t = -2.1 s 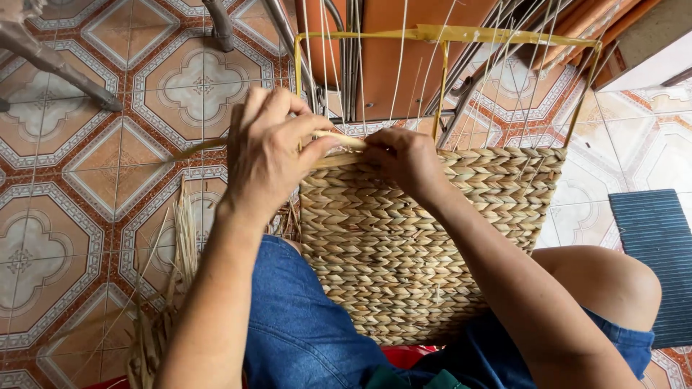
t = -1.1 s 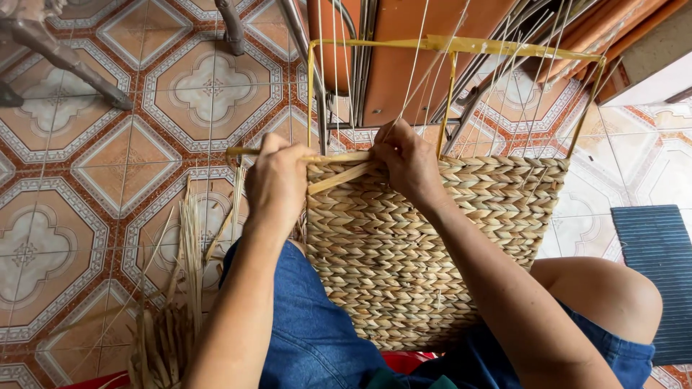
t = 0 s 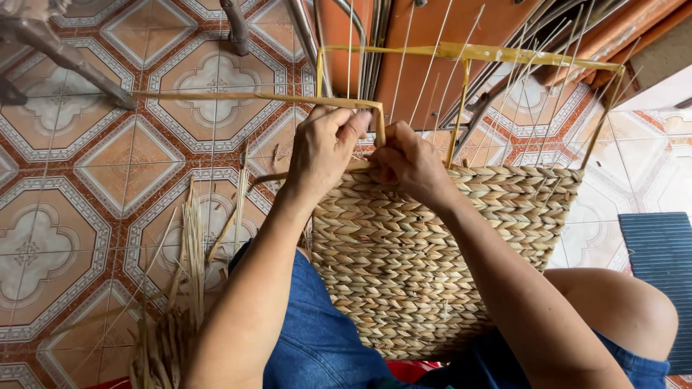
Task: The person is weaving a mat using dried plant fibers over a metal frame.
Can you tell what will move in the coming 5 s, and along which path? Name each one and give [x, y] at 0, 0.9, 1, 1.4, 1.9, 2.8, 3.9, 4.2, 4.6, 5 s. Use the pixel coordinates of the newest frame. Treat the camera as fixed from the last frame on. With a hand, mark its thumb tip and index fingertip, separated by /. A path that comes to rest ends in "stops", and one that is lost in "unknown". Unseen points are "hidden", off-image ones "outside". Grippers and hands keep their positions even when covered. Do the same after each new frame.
tan dried fiber strand: [297, 175] [278, 202] [338, 171] [327, 143] [263, 78] [266, 157] [315, 178] [245, 221] [299, 180] [286, 161]
greenish dried fiber strand: [276, 97] [274, 164] [250, 144] [226, 196] [256, 175] [248, 206] [282, 48] [233, 160] [305, 160] [269, 170]
left hand: [368, 123]/[359, 127] [347, 189]/[332, 162] [336, 179]/[328, 161] [340, 152]/[323, 143] [343, 122]/[348, 142] [320, 179]/[314, 168] [282, 119]/[305, 126] [317, 141]/[297, 117] [304, 164]/[291, 161] [297, 167]/[293, 163]
right hand: [380, 150]/[382, 148] [365, 148]/[370, 144] [386, 125]/[382, 126] [351, 153]/[353, 148] [359, 143]/[360, 144] [361, 130]/[361, 133] [344, 141]/[344, 144] [329, 148]/[332, 151] [332, 145]/[335, 140] [315, 168]/[313, 151]

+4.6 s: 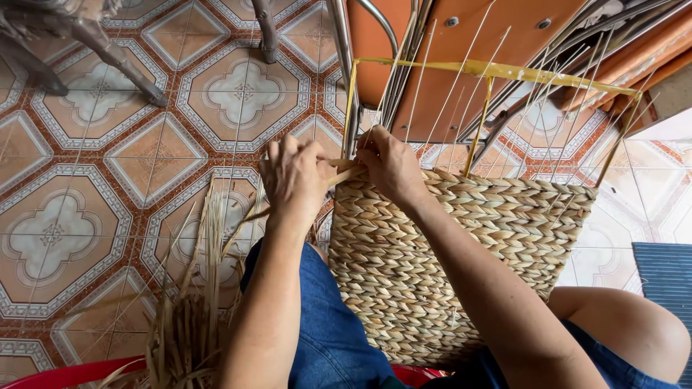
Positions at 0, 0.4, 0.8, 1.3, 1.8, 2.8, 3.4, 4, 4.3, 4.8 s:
woven mat on yellow metal frame: [449, 243] [453, 246] [449, 248] [452, 246] [448, 245] [449, 244] [449, 240] [449, 250] [452, 258] [454, 259]
tan dried fiber strand: [330, 182] [322, 162] [340, 110] [337, 178] [317, 183] [335, 161] [336, 108] [353, 97] [357, 132] [444, 280]
greenish dried fiber strand: [335, 163] [302, 170] [268, 177] [344, 120] [296, 138] [270, 127] [276, 137] [292, 138] [351, 166] [377, 175]
left hand: [334, 167]/[322, 164] [330, 169]/[327, 165] [337, 145]/[332, 151] [339, 134]/[345, 139] [255, 122]/[267, 118] [335, 159]/[338, 155] [339, 137]/[359, 151] [338, 155]/[336, 145] [343, 164]/[342, 158] [347, 161]/[349, 158]
right hand: [362, 151]/[365, 146] [347, 171]/[346, 155] [359, 149]/[368, 136] [351, 145]/[352, 147] [333, 143]/[326, 134] [322, 133]/[319, 126] [358, 139]/[368, 123] [379, 180]/[372, 159] [379, 209]/[369, 195] [415, 267]/[402, 277]

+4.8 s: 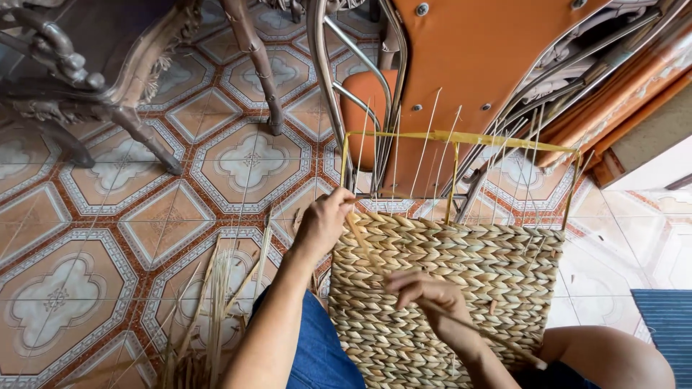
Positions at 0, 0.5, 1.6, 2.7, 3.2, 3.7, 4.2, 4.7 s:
woven mat on yellow metal frame: [443, 290] [443, 291] [419, 263] [432, 275] stops
tan dried fiber strand: [432, 306] [388, 311] [394, 299] stops
greenish dried fiber strand: [373, 216] [363, 193] [389, 210] [389, 210] [389, 210] [389, 210] [443, 214] [444, 210]
long dried fiber strand: hidden hidden hidden [237, 287] [383, 233] [552, 235] [449, 236] [465, 243]
left hand: [346, 204]/[348, 201] [349, 197]/[349, 195] [187, 269]/[186, 261] [248, 259]/[241, 251] [165, 305]/[154, 301] [331, 216]/[328, 209] [342, 206]/[339, 198] [350, 198]/[346, 190]
right hand: [408, 297]/[397, 307] [366, 194]/[362, 194] [402, 263]/[390, 244] [388, 243]/[382, 233] [519, 215]/[507, 222] unknown

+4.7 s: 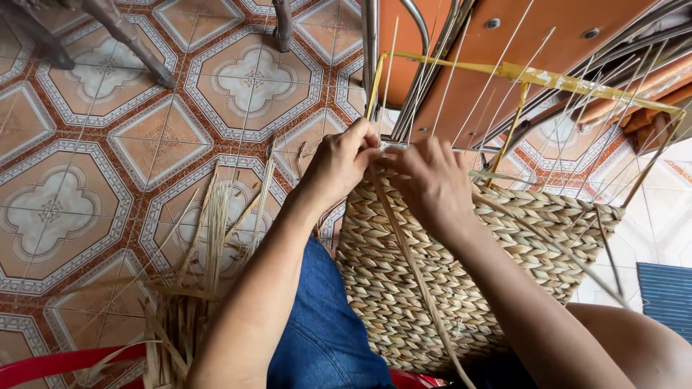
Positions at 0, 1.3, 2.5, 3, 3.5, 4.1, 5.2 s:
tan dried fiber strand: [416, 276] [454, 218] [504, 167] [533, 176] [471, 175] [446, 203] [451, 199]
greenish dried fiber strand: [487, 175] [426, 174] [469, 187] [479, 114] hidden hidden hidden
long dried fiber strand: [508, 216] [548, 237] [535, 161] [570, 197] [548, 200] [566, 219] [555, 163]
left hand: [376, 150]/[372, 141] [392, 151]/[393, 155] [402, 173]/[402, 170] [395, 155]/[398, 148] [406, 157]/[406, 158] [403, 143]/[397, 134] [421, 159]/[421, 157]
right hand: [389, 177]/[394, 159] [446, 179]/[463, 179] [526, 164]/[506, 151] [421, 148]/[415, 142] [465, 168]/[457, 149] [445, 186]/[469, 179] [447, 176]/[451, 157]

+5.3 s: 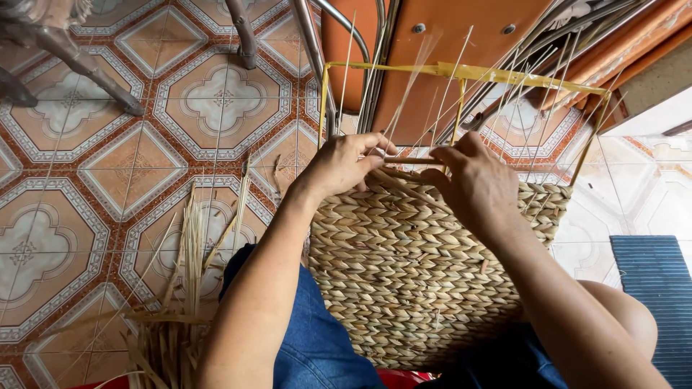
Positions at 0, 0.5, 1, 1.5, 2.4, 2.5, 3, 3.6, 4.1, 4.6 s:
tan dried fiber strand: [411, 189] [415, 190] [425, 180] [422, 195] [442, 219] [445, 253] [439, 231] [438, 239] [423, 210] [383, 238]
long dried fiber strand: [432, 161] [429, 170] [425, 151] [469, 80] [474, 67] [505, 79] [513, 112] [582, 232] [536, 241] [525, 237]
left hand: [384, 159]/[388, 157] [376, 140]/[368, 137] [404, 161]/[401, 162] [393, 148]/[393, 148] [397, 148]/[396, 146] [396, 149]/[396, 148] [396, 157]/[398, 155] [401, 163]/[404, 164] [399, 161]/[399, 163] [401, 160]/[399, 160]
right hand: [426, 173]/[436, 155] [431, 177]/[452, 167] [428, 154]/[433, 149] [446, 143]/[440, 145] [412, 169]/[408, 171] [408, 165]/[404, 164] [401, 155]/[413, 154] [413, 177]/[437, 174] [400, 198]/[416, 189] [391, 199]/[405, 187]

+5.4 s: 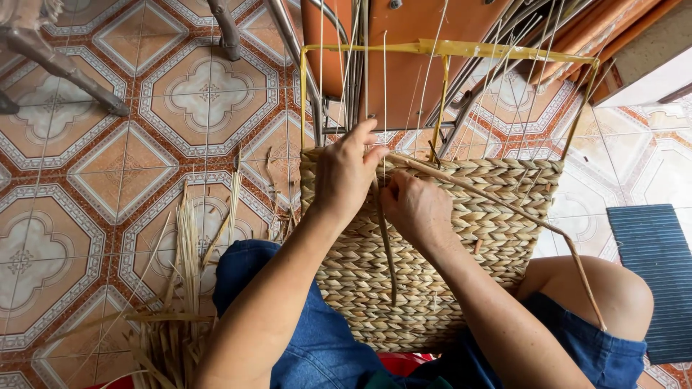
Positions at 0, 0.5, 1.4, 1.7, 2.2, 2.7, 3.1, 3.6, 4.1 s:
tan dried fiber strand: [385, 238] [414, 171] hidden hidden hidden hidden hidden hidden hidden
long dried fiber strand: [514, 210] [527, 202] [489, 102] [469, 62] [431, 177] [527, 257] [420, 168] [545, 191] [555, 239]
left hand: [383, 141]/[374, 127] [388, 145]/[382, 144] [394, 151]/[397, 147] [391, 148]/[393, 146] [401, 158]/[407, 153] [393, 160]/[388, 150] [403, 175]/[404, 173] [402, 166]/[406, 161] [414, 172]/[423, 166]
right hand: [384, 191]/[397, 194] [415, 186]/[418, 179] [410, 150]/[410, 143] [421, 146]/[418, 153] [422, 163]/[432, 157] [414, 199]/[430, 179] [428, 169]/[440, 171] [434, 156]/[430, 151] [425, 180]/[442, 162]

